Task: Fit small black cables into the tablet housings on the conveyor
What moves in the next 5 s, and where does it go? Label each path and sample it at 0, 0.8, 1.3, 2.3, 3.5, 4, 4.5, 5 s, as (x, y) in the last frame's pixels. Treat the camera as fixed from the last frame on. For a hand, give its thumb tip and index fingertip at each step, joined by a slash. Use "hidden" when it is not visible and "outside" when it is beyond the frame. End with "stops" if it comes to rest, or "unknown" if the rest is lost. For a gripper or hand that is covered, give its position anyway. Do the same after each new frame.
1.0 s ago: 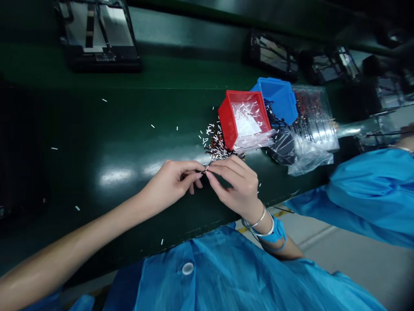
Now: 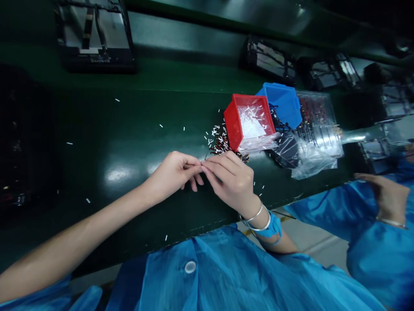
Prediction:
black tablet housing: (272, 59) (272, 59) (272, 59) (272, 59) (227, 53) (164, 173) (168, 172) (168, 172)
small black cable: (203, 162) (205, 161) (208, 161) (227, 159) (253, 162) (205, 171) (141, 177) (142, 176)
left hand: (204, 169)/(204, 179) (209, 164)/(208, 171) (208, 169)/(211, 171) (223, 151)/(221, 152) (194, 55)/(191, 55) (189, 240)/(191, 231) (122, 222)/(129, 206) (117, 209)/(140, 189)
right hand: (208, 168)/(203, 168) (208, 163)/(202, 162) (210, 165)/(208, 165) (235, 153)/(228, 157) (258, 148)/(248, 154) (208, 167)/(208, 158) (144, 178)/(137, 167) (145, 175)/(138, 168)

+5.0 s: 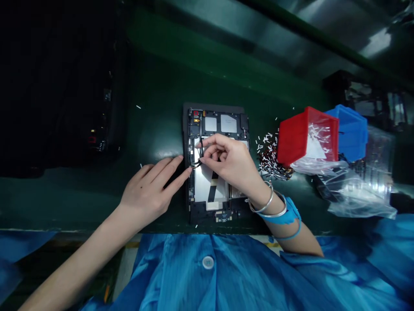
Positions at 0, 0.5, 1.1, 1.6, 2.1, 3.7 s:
left hand: (167, 182)/(193, 171) (181, 183)/(196, 168) (192, 185)/(201, 165) (192, 183)/(202, 165) (196, 184)/(203, 165) unknown
right hand: (203, 159)/(198, 149) (205, 149)/(206, 150) (206, 147)/(205, 148) (205, 144)/(205, 147) (204, 142)/(204, 141) (338, 140)/(337, 135)

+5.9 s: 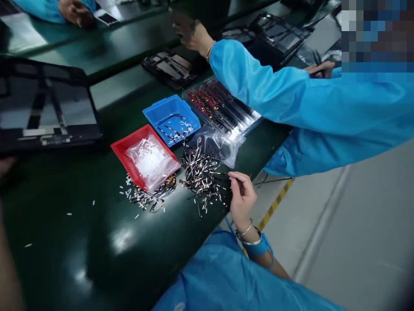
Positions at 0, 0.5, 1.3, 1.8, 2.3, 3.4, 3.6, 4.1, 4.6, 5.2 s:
small black cable: hidden (206, 204) (186, 206) (122, 248) (105, 250) (101, 243) (101, 244) (93, 244) (100, 244) (77, 293)
right hand: (234, 178)/(228, 175) (210, 196)/(210, 199) (191, 200)/(195, 200) (132, 250)/(130, 259) (116, 248)/(96, 257) (98, 242)/(84, 252) (100, 244)/(88, 253) (94, 242)/(89, 245) (121, 193)/(100, 190) (79, 295)/(70, 286)

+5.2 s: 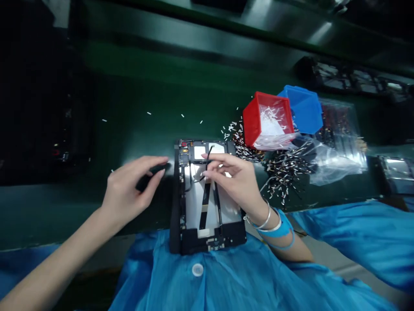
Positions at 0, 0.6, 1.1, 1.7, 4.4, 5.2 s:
small black cable: (204, 169) (189, 188) (190, 185) (190, 184) hidden hidden
small black cable: hidden hidden hidden hidden (286, 180) (240, 154)
left hand: (163, 171)/(170, 162) (163, 212)/(180, 199) (169, 213)/(179, 200) (179, 218)/(188, 195) (241, 127)/(246, 119) (241, 159)/(240, 159)
right hand: (204, 171)/(202, 161) (191, 187)/(186, 181) (194, 171)/(194, 171) (191, 171)/(194, 172) (295, 178)/(291, 180) (252, 154)/(246, 154)

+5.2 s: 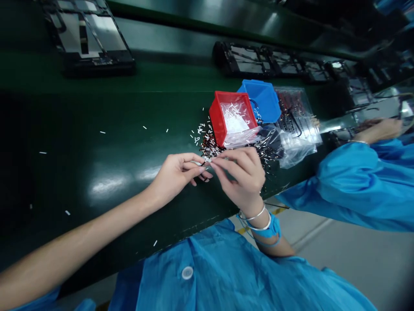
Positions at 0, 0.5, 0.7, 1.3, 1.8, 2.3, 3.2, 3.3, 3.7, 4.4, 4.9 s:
black tablet housing: (243, 59) (243, 59) (243, 59) (243, 59) (243, 59) (243, 59) (243, 59) (243, 59) (243, 59) (211, 50) (133, 184)
small black cable: (206, 162) (206, 167) (203, 170) (196, 149) (192, 147) (198, 153) (196, 150) (198, 151) (208, 154) (218, 150) (194, 169)
left hand: (208, 167)/(209, 167) (205, 169)/(206, 170) (199, 170)/(203, 172) (202, 152)/(197, 156) (190, 154)/(196, 154) (197, 154)/(194, 161) (201, 153)/(195, 154) (203, 153)/(197, 155) (194, 121)/(191, 123) (193, 31)/(193, 48) (156, 235)/(169, 243)
right hand: (216, 161)/(210, 163) (216, 158)/(215, 147) (205, 167)/(205, 173) (197, 143)/(199, 147) (196, 146)/(189, 146) (207, 145)/(199, 148) (253, 127)/(243, 116) (243, 129)/(237, 111) (218, 146)/(205, 143) (226, 148)/(218, 146) (198, 160)/(202, 156)

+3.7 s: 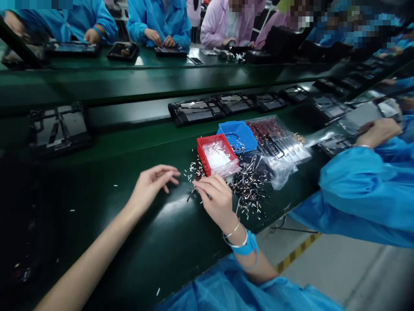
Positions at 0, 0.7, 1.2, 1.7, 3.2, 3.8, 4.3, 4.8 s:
black tablet housing: (196, 110) (190, 113) (136, 228) (159, 222) stops
small black cable: (191, 193) (198, 189) (182, 207) (122, 239) (127, 226) (127, 225) (126, 231) (124, 231)
left hand: (178, 169)/(179, 169) (175, 108)/(178, 115) (154, 274)/(167, 284) (109, 306)/(113, 288) (128, 268)/(131, 240) (125, 267)/(136, 240) (121, 242)/(136, 223) (91, 252)/(98, 235)
right hand: (199, 185)/(188, 184) (205, 185)/(198, 185) (184, 199)/(188, 195) (122, 236)/(123, 230) (131, 217)/(130, 221) (129, 214)/(129, 218) (129, 211)/(127, 209) (132, 248)/(122, 246)

